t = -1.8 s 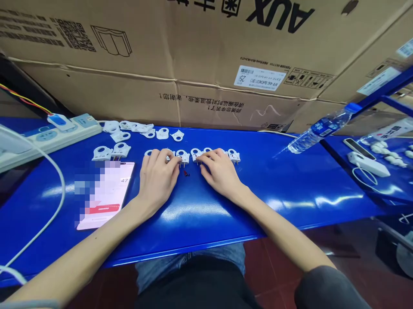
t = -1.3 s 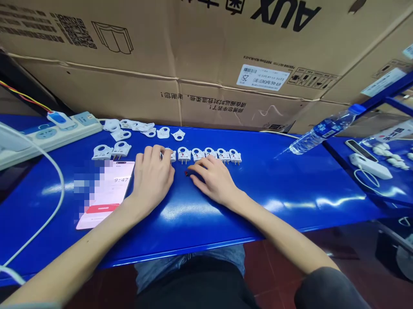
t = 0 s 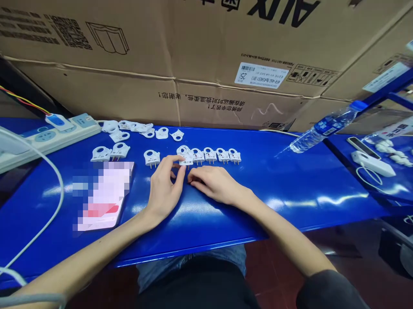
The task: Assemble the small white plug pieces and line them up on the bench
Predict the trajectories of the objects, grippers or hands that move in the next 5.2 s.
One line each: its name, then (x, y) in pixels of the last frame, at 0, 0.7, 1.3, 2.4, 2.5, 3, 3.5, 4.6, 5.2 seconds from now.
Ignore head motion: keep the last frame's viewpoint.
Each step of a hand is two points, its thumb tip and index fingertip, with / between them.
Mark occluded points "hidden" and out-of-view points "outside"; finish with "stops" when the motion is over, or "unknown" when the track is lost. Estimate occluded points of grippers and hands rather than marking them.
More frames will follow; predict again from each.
white plug piece with ring: (187, 158) (194, 167) (197, 169) (180, 151) (175, 151) (167, 155) stops
white plug piece with ring: (152, 158) (152, 158) (152, 158) hidden hidden hidden (152, 158) (193, 168) (194, 170)
tiny dark red component: (184, 173) (184, 173) (184, 173) (184, 173) (184, 173) (184, 173) hidden (199, 160) (198, 161)
left hand: (185, 166)/(185, 161) (191, 171)/(195, 166) (195, 173)/(197, 168) (179, 158)/(179, 153) (173, 155)/(173, 150) (164, 159)/(163, 155) (154, 159)/(151, 154) (190, 175)/(191, 169) (195, 175)/(194, 171)
right hand: (192, 181)/(189, 182) (202, 160)/(198, 157) (200, 161)/(198, 162) (203, 160)/(195, 155) (201, 163)/(193, 159) (190, 178)/(182, 173) (189, 180)/(186, 179) (202, 157)/(202, 160) (201, 161)/(198, 163)

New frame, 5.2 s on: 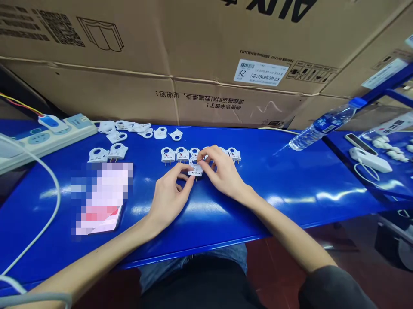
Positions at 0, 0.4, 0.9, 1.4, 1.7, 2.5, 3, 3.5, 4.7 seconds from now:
white plug piece with ring: (196, 170) (194, 167) (195, 169) (194, 171) (195, 171) (195, 170) (193, 169) (197, 170) (153, 156)
left hand: (196, 174)/(195, 170) (194, 173)/(193, 169) (195, 173)/(195, 169) (195, 173)/(196, 170) (195, 173)/(195, 169) (195, 172)/(195, 168) (193, 172)/(196, 166) (196, 172)/(197, 168) (148, 157)/(147, 156)

